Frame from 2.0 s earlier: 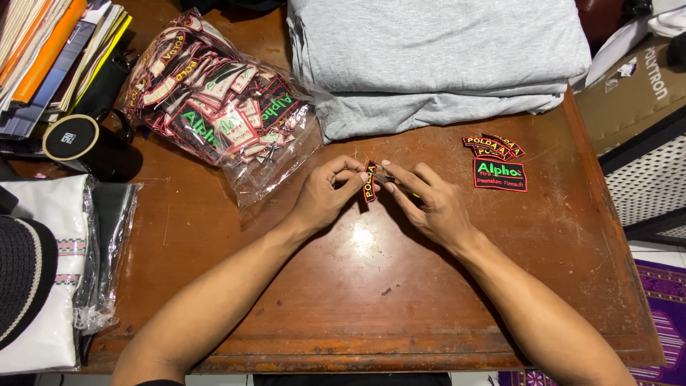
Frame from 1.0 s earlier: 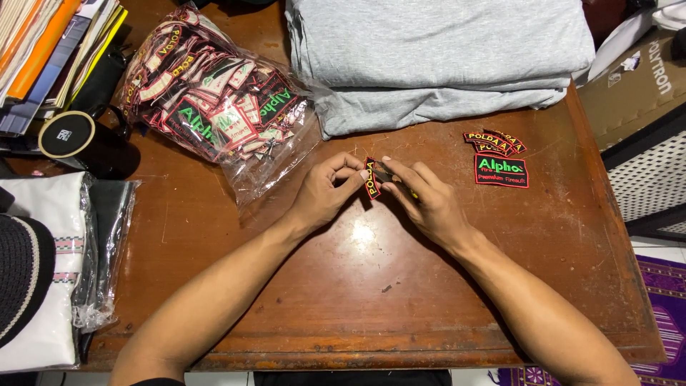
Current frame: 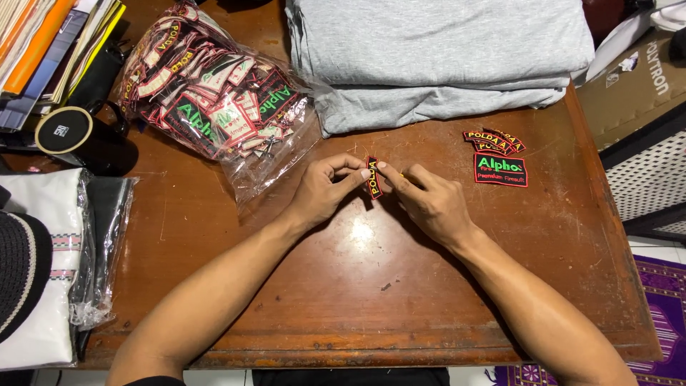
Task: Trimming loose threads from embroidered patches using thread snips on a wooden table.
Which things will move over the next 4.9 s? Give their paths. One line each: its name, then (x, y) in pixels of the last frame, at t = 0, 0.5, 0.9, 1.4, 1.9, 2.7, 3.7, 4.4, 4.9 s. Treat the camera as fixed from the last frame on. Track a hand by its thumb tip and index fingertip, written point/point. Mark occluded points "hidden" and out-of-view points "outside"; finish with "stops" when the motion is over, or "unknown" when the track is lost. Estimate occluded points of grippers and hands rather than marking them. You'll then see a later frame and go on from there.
curved POLDA embroidered patch: (373, 178) (372, 175) (373, 177) (373, 177) (372, 176) (389, 186) (379, 159) stops
yellow-handled thread snips: (400, 178) (396, 179) (395, 180) (394, 181) (415, 181) (425, 173) (401, 178) stops
left hand: (369, 171)/(374, 168) (368, 166)/(371, 165) (368, 168)/(372, 165) (369, 168)/(374, 166) (367, 169)/(371, 165) (381, 189)/(382, 192) (367, 166)/(370, 159) (372, 172)/(369, 164) (371, 172)/(370, 165)
right hand: (396, 181)/(380, 167) (394, 183)/(382, 166) (393, 183)/(380, 165) (393, 183)/(382, 167) (389, 185)/(394, 154) (404, 171)/(405, 172) (395, 179)/(390, 159) (394, 180)/(385, 161) (396, 179)/(384, 163)

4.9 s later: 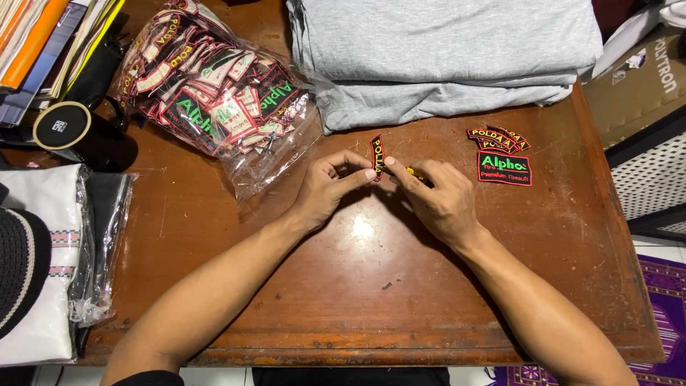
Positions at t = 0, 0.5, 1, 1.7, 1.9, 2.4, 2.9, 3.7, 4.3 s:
curved POLDA embroidered patch: (377, 158) (377, 158) (377, 158) (378, 160) (378, 158) (379, 160) (379, 159) (389, 189) (388, 184)
yellow-handled thread snips: (406, 174) (406, 174) (402, 179) (407, 174) (407, 173) (406, 176) (406, 176) (427, 173) (425, 173)
left hand: (373, 170)/(372, 163) (374, 171)/(374, 162) (375, 171)/(374, 163) (375, 170)/(372, 162) (376, 170)/(373, 161) (378, 173)/(377, 164) (375, 173)/(373, 164) (382, 193)/(389, 186) (384, 187)/(387, 177)
right hand: (399, 178)/(386, 162) (399, 181)/(387, 167) (397, 182)/(387, 167) (397, 180)/(388, 164) (398, 181)/(388, 165) (402, 180)/(385, 167) (401, 180)/(388, 167) (400, 175)/(403, 172) (401, 172)/(403, 175)

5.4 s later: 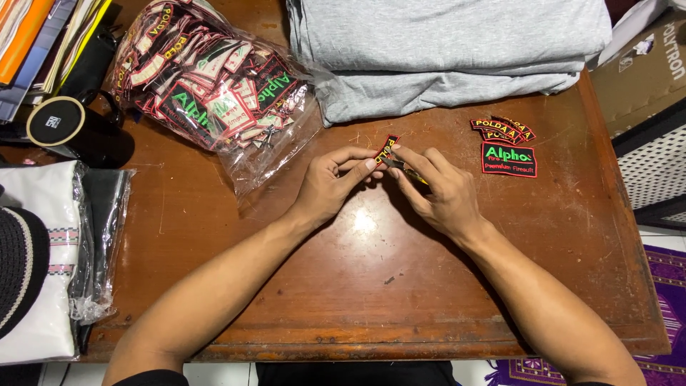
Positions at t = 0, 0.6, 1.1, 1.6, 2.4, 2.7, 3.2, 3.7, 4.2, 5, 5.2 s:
curved POLDA embroidered patch: (382, 155) (382, 154) (382, 155) (385, 163) (389, 178) (386, 171) (380, 163) (375, 160) stops
yellow-handled thread snips: (411, 172) (421, 164) (411, 165) (434, 166) (424, 166) (424, 165) (418, 162) (411, 160) (411, 159) (406, 167) (404, 165)
left hand: (377, 163)/(384, 152) (376, 162)/(382, 150) (375, 164)/(381, 153) (379, 169)/(385, 159) (381, 184)/(393, 176) (384, 173)/(390, 170) (377, 163)/(383, 161) (374, 159)/(381, 156) (375, 160)/(383, 156) (374, 161)/(381, 159) (372, 161)/(380, 161)
right hand: (398, 171)/(392, 150) (405, 163)/(405, 137) (399, 171)/(407, 151) (401, 170)/(412, 146) (401, 167)/(403, 172) (396, 168)/(403, 150) (399, 168)/(408, 143) (396, 169)/(396, 150) (399, 168)/(395, 148) (400, 173)/(394, 155) (403, 172)/(387, 159)

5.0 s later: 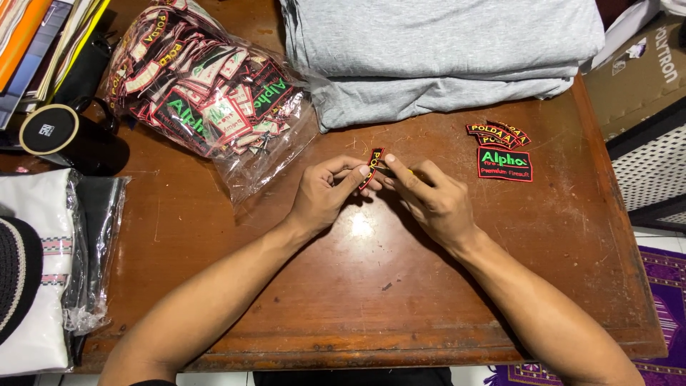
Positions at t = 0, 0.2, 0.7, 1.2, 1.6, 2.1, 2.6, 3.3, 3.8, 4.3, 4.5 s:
curved POLDA embroidered patch: (372, 169) (371, 170) (370, 171) (373, 171) (376, 171) (381, 179) (384, 179) (375, 171) (375, 172) (376, 177) (376, 178)
yellow-handled thread snips: (403, 174) (401, 173) (402, 174) (400, 175) (397, 179) (411, 190) (408, 190) (404, 167) stops
left hand: (370, 168)/(378, 166) (369, 169)/(376, 168) (369, 171)/(376, 170) (375, 169)/(381, 167) (374, 170)/(378, 167) (381, 185)/(380, 161) (379, 178)/(381, 172) stops
right hand: (397, 180)/(390, 162) (400, 179)/(384, 167) (404, 182)/(382, 168) (398, 181)/(387, 169) (390, 185)/(385, 162) (387, 192)/(386, 183) (387, 190)/(386, 177) (397, 179)/(392, 159) stops

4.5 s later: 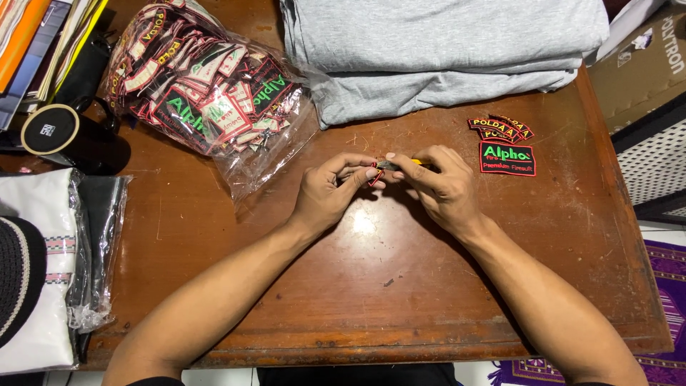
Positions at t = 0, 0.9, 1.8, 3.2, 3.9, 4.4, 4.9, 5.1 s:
curved POLDA embroidered patch: (376, 174) (377, 174) (375, 167) (386, 167) (381, 187) (388, 178) (383, 166) (374, 163)
yellow-handled thread snips: (404, 164) (405, 165) (411, 162) (431, 160) (428, 171) (430, 174) (421, 160) (418, 161)
left hand: (379, 172)/(382, 162) (376, 172)/(379, 162) (375, 169)/(378, 159) (378, 173)/(376, 144) (372, 176)/(381, 155) (382, 183)/(387, 173) (378, 172)/(381, 166) (371, 165)/(376, 160)
right hand: (396, 174)/(391, 159) (396, 175)/(391, 161) (405, 162)/(399, 146) (401, 162)/(399, 149) (396, 172)/(397, 171) (398, 174)/(398, 171) (414, 159)/(405, 140) (424, 157)/(403, 131)

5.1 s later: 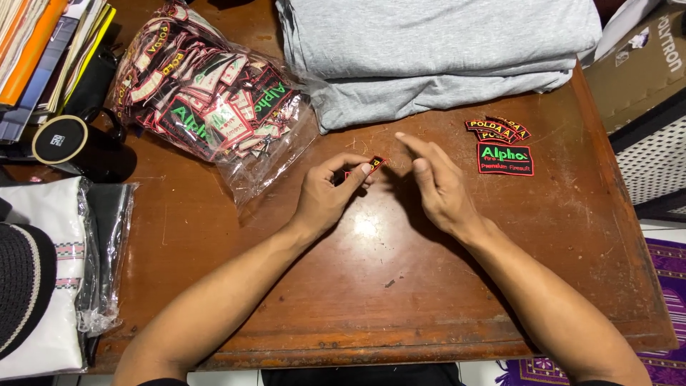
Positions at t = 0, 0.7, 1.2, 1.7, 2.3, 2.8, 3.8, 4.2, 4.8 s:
yellow-handled thread snips: (414, 162) (404, 165) (405, 165) (395, 168) (398, 166) (400, 167) (397, 170) stops
right hand: (420, 159)/(398, 134) (395, 172)/(390, 154) (395, 174)/(388, 156) (392, 171)/(379, 152) (391, 174)/(389, 149) (398, 173)/(390, 153) (399, 177)/(386, 159) stops

